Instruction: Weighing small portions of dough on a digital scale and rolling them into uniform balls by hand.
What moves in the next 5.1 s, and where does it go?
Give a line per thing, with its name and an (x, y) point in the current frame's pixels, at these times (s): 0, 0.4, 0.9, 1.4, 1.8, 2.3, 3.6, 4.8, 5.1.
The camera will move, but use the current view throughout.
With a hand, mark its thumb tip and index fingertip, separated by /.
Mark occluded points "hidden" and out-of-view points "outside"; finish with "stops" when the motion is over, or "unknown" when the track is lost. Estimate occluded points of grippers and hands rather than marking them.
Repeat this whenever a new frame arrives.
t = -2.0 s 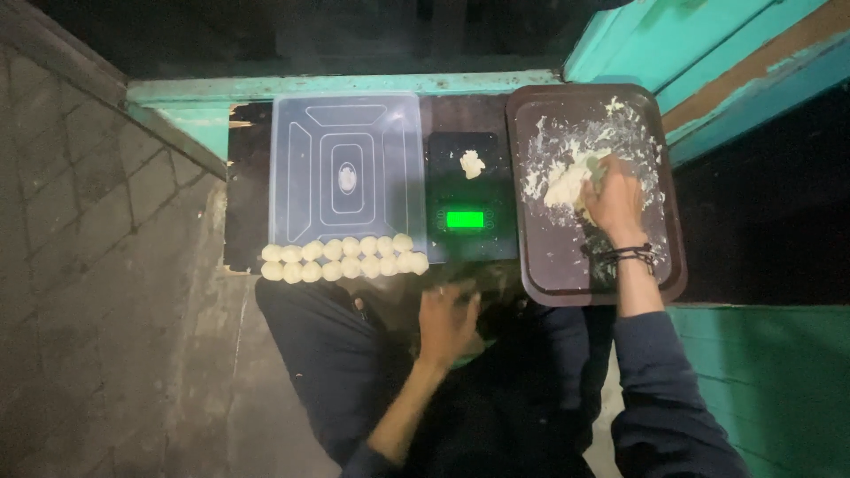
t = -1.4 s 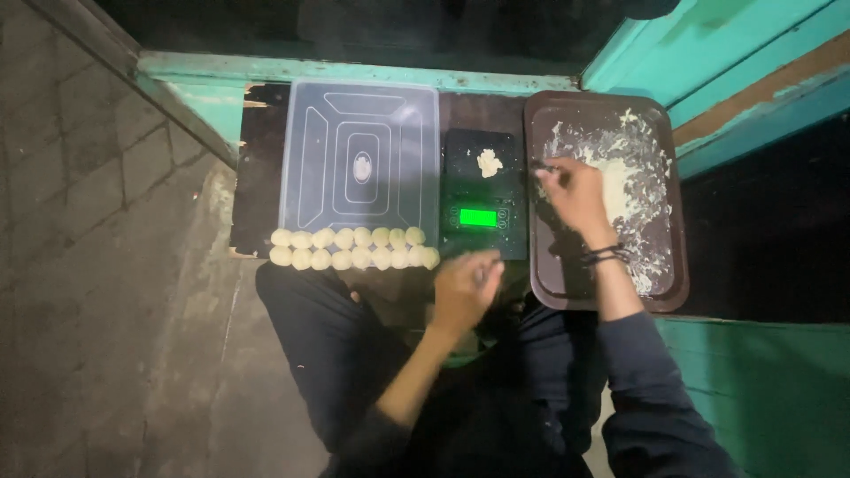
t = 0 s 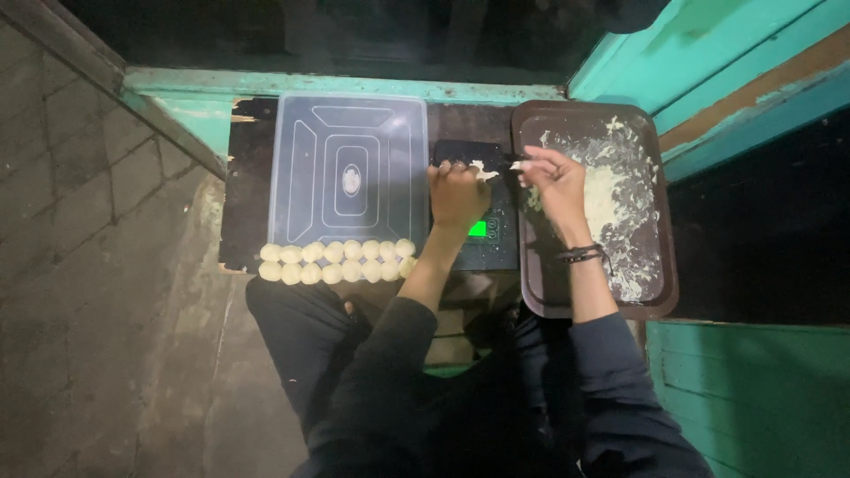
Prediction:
left hand: (480, 181)/(476, 176) (464, 164)/(454, 158) (469, 324)/(464, 318) (475, 245)/(467, 246) (481, 177)/(482, 167) (484, 176)/(481, 177) (467, 331)/(470, 322) (458, 333)/(458, 325) (459, 333)/(460, 325)
right hand: (526, 167)/(528, 148) (583, 194)/(586, 182) (588, 197)/(584, 191) (509, 188)/(509, 174) (500, 176)/(497, 175) (510, 175)/(499, 180) (518, 187)/(510, 183) (537, 170)/(524, 174) (592, 204)/(592, 204)

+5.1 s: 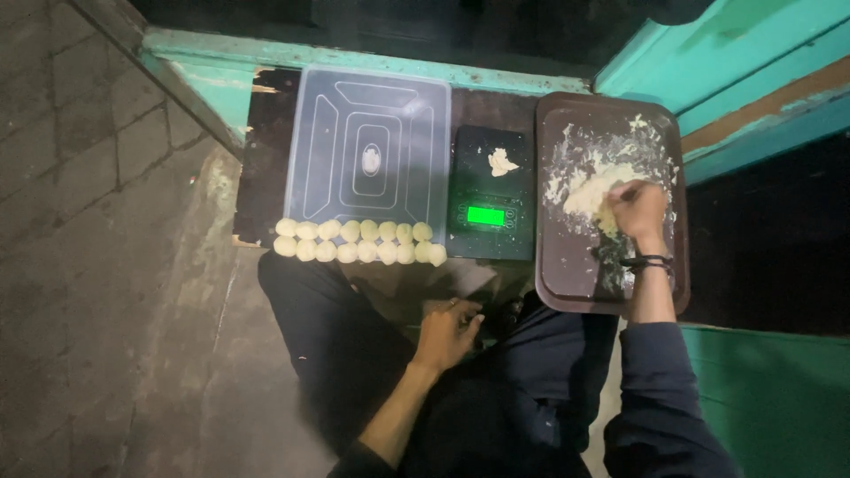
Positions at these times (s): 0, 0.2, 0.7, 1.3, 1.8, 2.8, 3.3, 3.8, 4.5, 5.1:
small dough portion: (501, 162) (501, 162) (501, 162) (493, 168) (484, 188) hidden hidden hidden (486, 161) (486, 161)
left hand: (477, 318)/(477, 311) (480, 318)/(478, 311) (474, 318)/(475, 309) (473, 317)/(473, 311) (461, 249)/(468, 238) (422, 248)/(481, 223) (422, 273)/(472, 266) (358, 249)/(386, 210) (423, 315)/(439, 312) (421, 306)/(431, 306)
right hand: (611, 196)/(611, 197) (608, 196)/(605, 197) (589, 190)/(594, 192) (496, 171)/(493, 163) (491, 192)/(499, 158) (455, 351)/(443, 314) (459, 316)/(452, 239) (421, 332)/(417, 274) (528, 117)/(525, 107) (563, 127)/(558, 123)

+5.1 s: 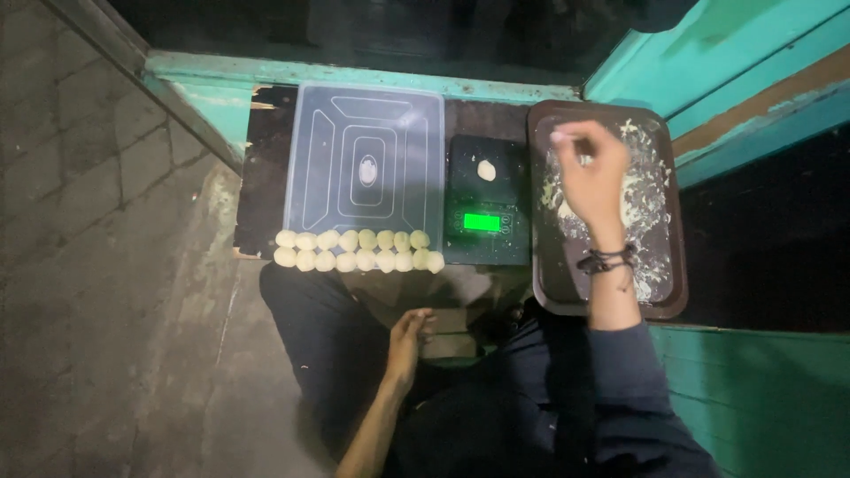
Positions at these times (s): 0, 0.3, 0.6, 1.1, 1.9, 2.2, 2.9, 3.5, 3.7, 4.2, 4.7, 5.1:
left hand: (424, 313)/(433, 313) (423, 313)/(433, 313) (422, 313)/(431, 312) (427, 315)/(434, 311) (480, 177)/(483, 167) (482, 178)/(486, 171) (482, 261)/(474, 268) (481, 319)/(478, 303) (478, 320)/(476, 303) (474, 297)/(472, 288) (496, 185)/(492, 182) (495, 195)/(486, 184)
right hand: (557, 135)/(552, 131) (488, 169)/(491, 146) (480, 179)/(481, 160) (497, 186)/(495, 179) (494, 179)/(494, 174) (496, 177)/(500, 174) (621, 211)/(619, 208) (610, 212)/(605, 211) (593, 191)/(597, 196) (498, 189)/(498, 182) (502, 186)/(499, 185) (567, 183)/(557, 184)

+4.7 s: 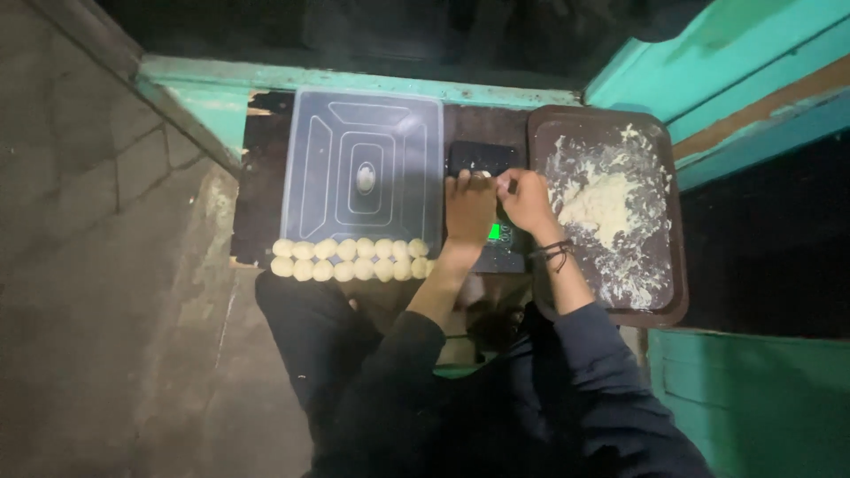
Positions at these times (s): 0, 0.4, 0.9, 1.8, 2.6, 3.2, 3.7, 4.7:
small dough portion: (485, 175) (485, 180) (483, 177) (482, 183) (437, 248) stops
left hand: (496, 187)/(492, 185) (495, 199)/(486, 188) (487, 343)/(479, 332) (463, 338)/(464, 328) (464, 338)/(465, 330) (476, 343)/(476, 334) (560, 331)/(556, 289) (518, 363)/(518, 335)
right hand: (502, 189)/(499, 187) (569, 187)/(559, 187) (597, 222)/(595, 221) (482, 192)/(479, 174) (434, 256)/(439, 249) (503, 237)/(497, 222) (576, 228)/(582, 207) (578, 234)/(580, 205)

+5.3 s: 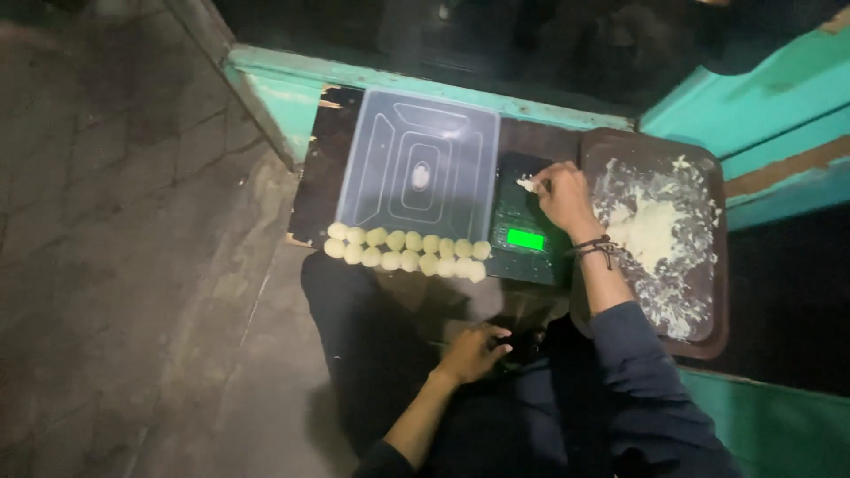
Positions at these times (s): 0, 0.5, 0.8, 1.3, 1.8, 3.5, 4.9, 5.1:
left hand: (508, 350)/(507, 336) (505, 347)/(503, 336) (508, 347)/(505, 336) (558, 344)/(563, 328) (595, 341)/(599, 308) (592, 336)/(597, 310) (584, 344)/(583, 323) (582, 347)/(582, 326)
right hand: (540, 189)/(535, 185) (528, 184)/(529, 182) (532, 181)/(537, 177) (642, 224)/(649, 231) (619, 249)/(620, 238) (608, 173)/(608, 175) (539, 186)/(548, 181) (536, 189)/(543, 187)

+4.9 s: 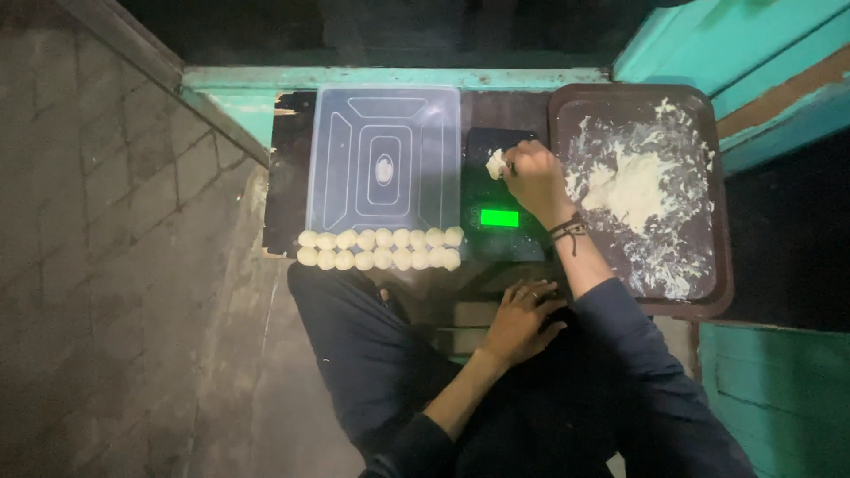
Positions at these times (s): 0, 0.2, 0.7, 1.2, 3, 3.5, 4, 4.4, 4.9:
small dough portion: (497, 163) (492, 163) (489, 170) (494, 168) hidden (459, 316) (472, 254) (480, 215) (488, 175)
left hand: (564, 325)/(562, 303) (562, 328)/(562, 306) (556, 329)/(553, 312) (485, 273)/(486, 259) (405, 279)/(444, 239) (401, 283)/(449, 242) (407, 280)/(445, 238) (388, 256)/(411, 232) (419, 302)/(436, 303)
right hand: (501, 166)/(508, 159) (500, 169)/(506, 166) (489, 175)/(490, 169) (497, 175)/(497, 148) (423, 403)/(406, 344) (435, 380)/(423, 325) (434, 421)/(402, 319) (421, 352)/(400, 298) (486, 178)/(488, 159)

